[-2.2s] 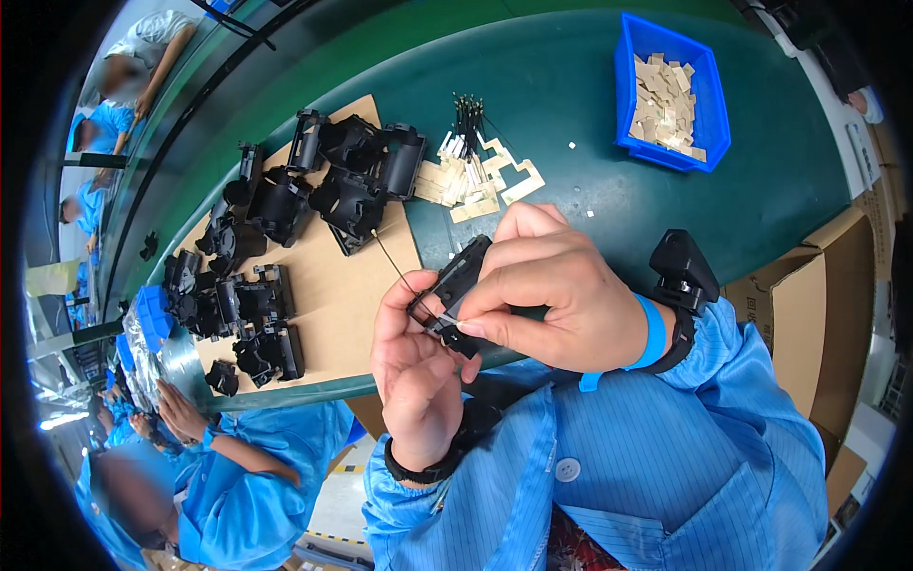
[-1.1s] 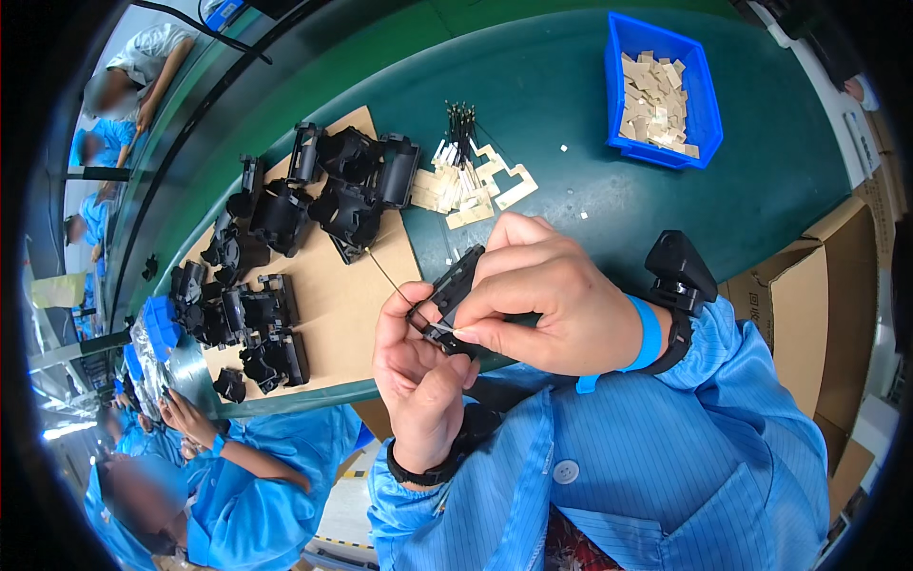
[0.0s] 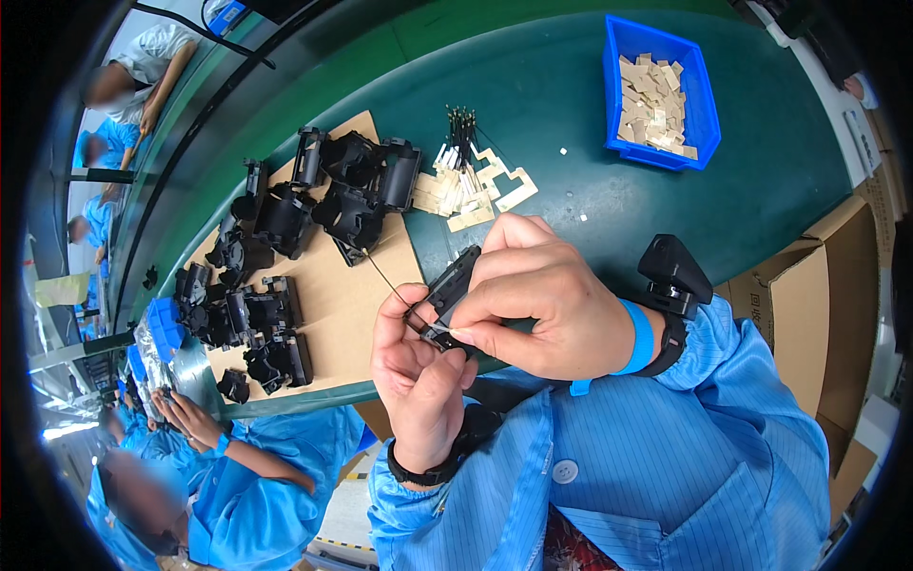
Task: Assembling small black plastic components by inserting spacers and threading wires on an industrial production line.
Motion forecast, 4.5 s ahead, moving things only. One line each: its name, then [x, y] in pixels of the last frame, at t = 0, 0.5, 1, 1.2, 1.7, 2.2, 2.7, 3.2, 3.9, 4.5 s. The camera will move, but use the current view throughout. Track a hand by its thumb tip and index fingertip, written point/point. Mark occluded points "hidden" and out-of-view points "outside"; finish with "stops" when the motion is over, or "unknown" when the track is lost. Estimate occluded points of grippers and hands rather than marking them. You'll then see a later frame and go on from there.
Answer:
black plastic housing: [449, 297] [449, 294] [462, 298] [461, 294] [469, 291] [457, 296] [465, 307] [452, 318] [448, 309] [427, 302]
flexible antenna with wire: [439, 330] [438, 327] [444, 316] [442, 310] [445, 310] [432, 321] [445, 329] [429, 337] [422, 322] [400, 326]
left hand: [459, 352]/[416, 284] [459, 350]/[415, 282] [451, 349]/[412, 284] [445, 341]/[414, 276] [458, 324]/[417, 275] [444, 334]/[416, 281] [458, 338]/[425, 289] [425, 334]/[395, 293] [419, 341]/[409, 282] [445, 351]/[386, 285]
right hand: [470, 334]/[468, 328] [471, 333]/[469, 327] [484, 295]/[464, 237] [480, 286]/[458, 238] [494, 283]/[469, 244] [479, 284]/[452, 241] [485, 299]/[455, 258] [470, 313]/[439, 267] [454, 285]/[438, 257] [471, 325]/[467, 279]

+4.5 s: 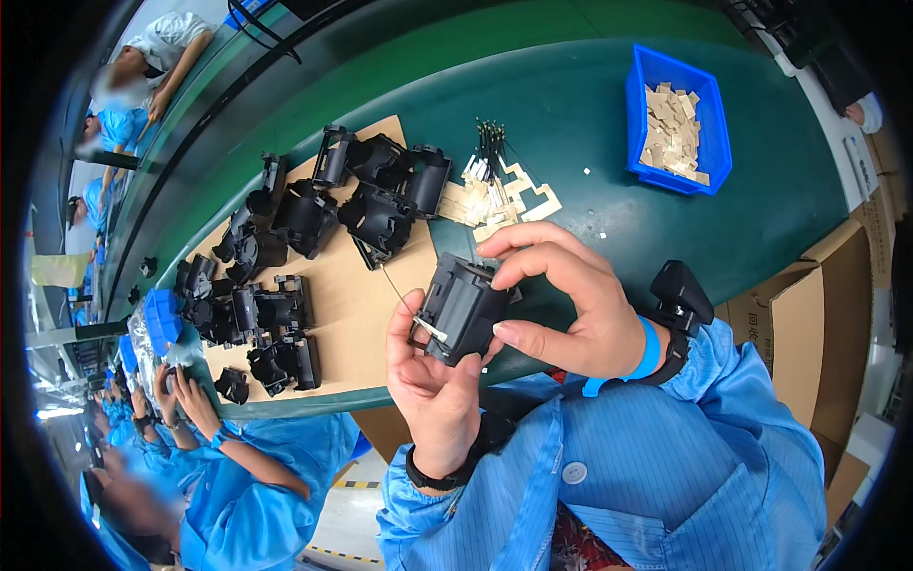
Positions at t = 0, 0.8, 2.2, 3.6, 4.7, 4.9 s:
black plastic housing: [461, 308] [456, 299] [490, 281] [518, 289] [325, 194] [265, 133]
flexible antenna with wire: [432, 331] [431, 325] [436, 309] [471, 310] hidden hidden
tan backing paper piece: hidden [469, 347] [687, 142] hidden hidden hidden
left hand: [476, 358]/[415, 290] [466, 358]/[398, 289] [469, 368]/[409, 269] [521, 349]/[450, 269] [287, 200]/[276, 176] [247, 129]/[235, 126]
right hand: [506, 332]/[506, 287] [490, 354]/[487, 331] [678, 160]/[686, 138] [538, 287]/[553, 261] [520, 288]/[526, 264] [517, 301]/[522, 274]

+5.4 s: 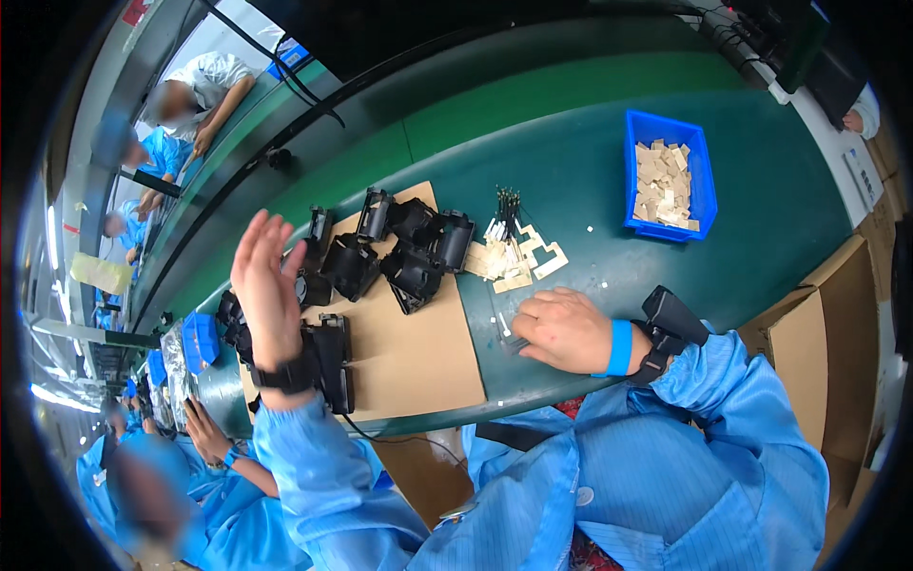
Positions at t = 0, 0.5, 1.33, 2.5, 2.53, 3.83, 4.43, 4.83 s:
flexible antenna with wire: [505, 327] [473, 352] [485, 362] [518, 344] [518, 343] [486, 363] [496, 358] [517, 311]
left hand: [275, 231]/[269, 215] [491, 368]/[487, 332] [500, 377]/[503, 358] [513, 375]/[518, 348] [514, 374]/[518, 346] [495, 378]/[491, 373] [496, 372]/[497, 363] [450, 309]/[414, 265]
right hand: [527, 353]/[529, 334] [505, 368]/[491, 357] [520, 369]/[505, 354] [621, 257]/[613, 241] [593, 305]/[582, 283] [518, 360]/[510, 339] [512, 357]/[516, 347] [536, 308]/[540, 300]

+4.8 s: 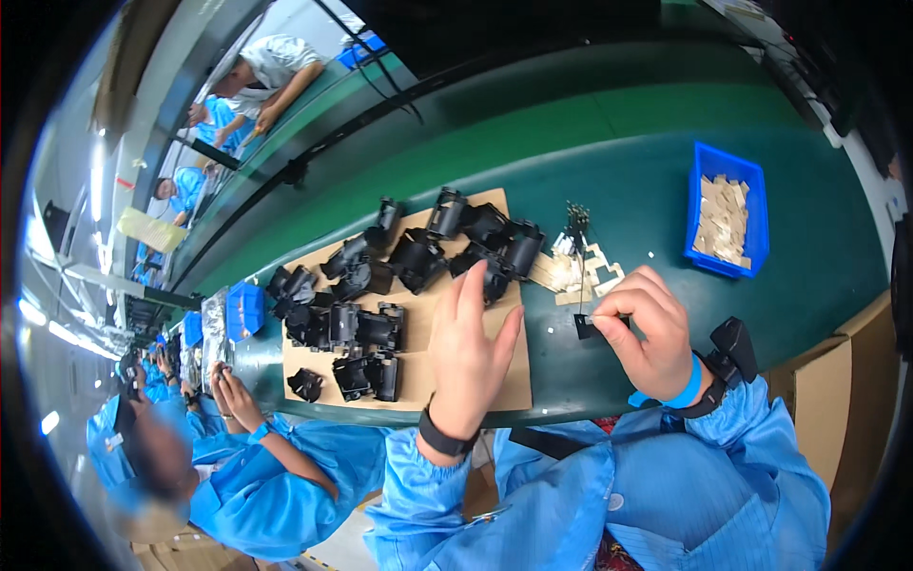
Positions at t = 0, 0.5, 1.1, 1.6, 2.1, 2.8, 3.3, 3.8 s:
black plastic housing: [482, 271] [479, 289] [567, 356] [554, 349] stops
flexible antenna with wire: [583, 323] [599, 310] [583, 331] [549, 369] stops
left hand: [512, 313]/[486, 266] [474, 309]/[459, 259] [547, 394]/[525, 333] [551, 401]/[525, 337] [538, 408]/[526, 339] [543, 403]/[528, 338] [555, 396]/[530, 339] [555, 394]/[529, 341]
right hand: [599, 322]/[605, 315] [607, 300]/[604, 298] [598, 322]/[588, 321] [567, 378]/[577, 367] stops

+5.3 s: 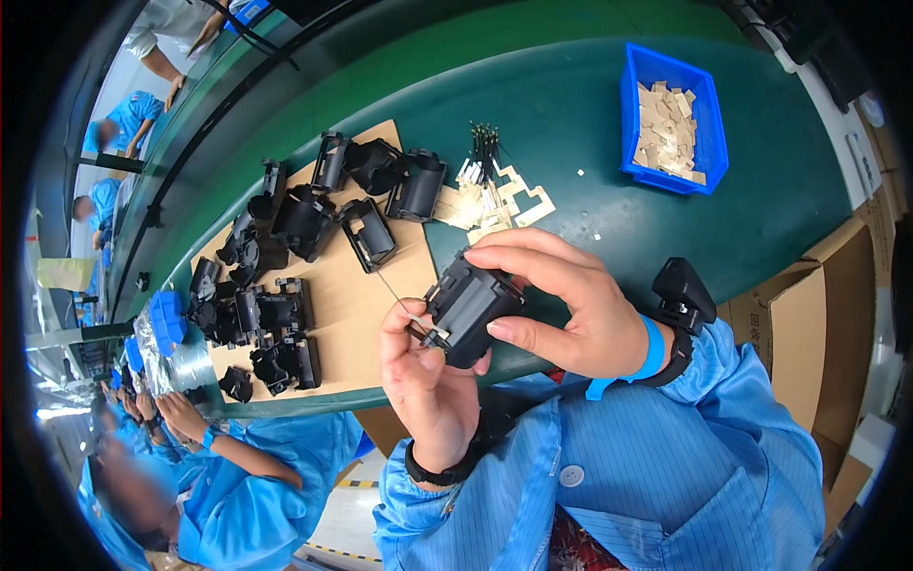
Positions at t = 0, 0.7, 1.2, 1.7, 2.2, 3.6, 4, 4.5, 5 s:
black plastic housing: [471, 310] [473, 301] [466, 309] [458, 304] [455, 296] [426, 286] [453, 280] [441, 297] [446, 291]
flexible antenna with wire: [432, 335] [437, 323] [441, 327] [420, 316] [429, 315] [406, 312] [436, 307] [428, 328] [429, 319]
left hand: [433, 347]/[410, 299] [446, 332]/[412, 289] [449, 333]/[407, 289] [423, 330]/[410, 280] [474, 345]/[411, 282] [421, 331]/[396, 288] [476, 337]/[395, 279] [476, 350]/[390, 299] [474, 348]/[396, 292]
right hand: [501, 326]/[478, 256] [512, 323]/[485, 262] [504, 327]/[474, 268] [500, 324]/[478, 262] [494, 327]/[482, 282] [477, 356]/[462, 346] [498, 326]/[497, 301] [486, 345]/[489, 327] [486, 343]/[489, 323]

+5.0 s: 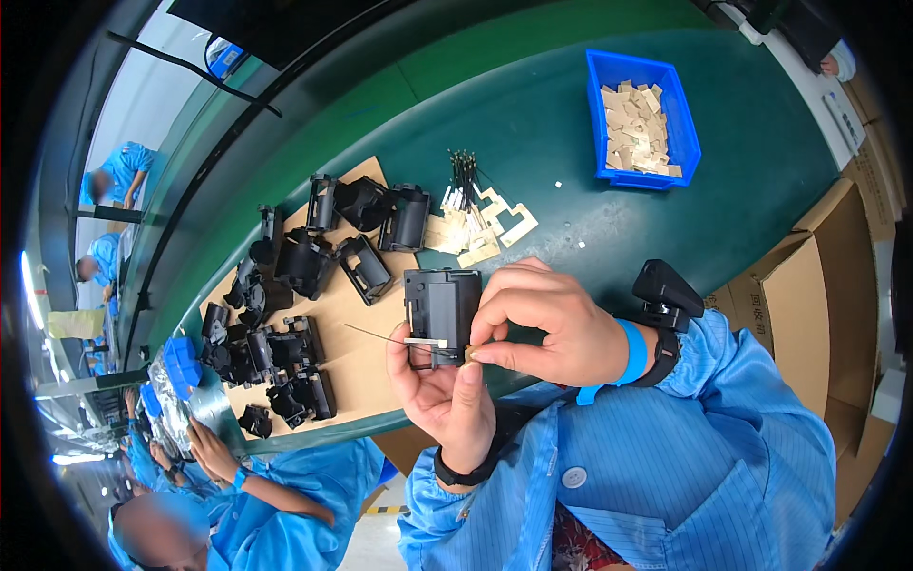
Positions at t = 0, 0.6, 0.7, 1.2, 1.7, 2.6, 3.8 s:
black plastic housing: [442, 315] [445, 309] [464, 306] [476, 298] [469, 319] [498, 320] hidden
flexible antenna with wire: [429, 343] [418, 332] [427, 326] [452, 315] [450, 334] [454, 336] hidden
flexible antenna with wire: [515, 217] [515, 217] [515, 217] [515, 217] [515, 217] [515, 217] [493, 207]
tan backing paper piece: [471, 353] [605, 137] [653, 103] hidden hidden hidden hidden
left hand: [474, 365]/[397, 321] [455, 369]/[394, 313] [462, 363]/[407, 305] [489, 357]/[427, 291] [500, 362]/[429, 307] [510, 373]/[439, 308] [219, 190]/[203, 158]
right hand: [485, 360]/[484, 341] [634, 146]/[635, 142] [678, 114]/[675, 105] [521, 353]/[522, 313] [511, 331]/[527, 317] [479, 351]/[468, 255] [524, 246]/[517, 230]

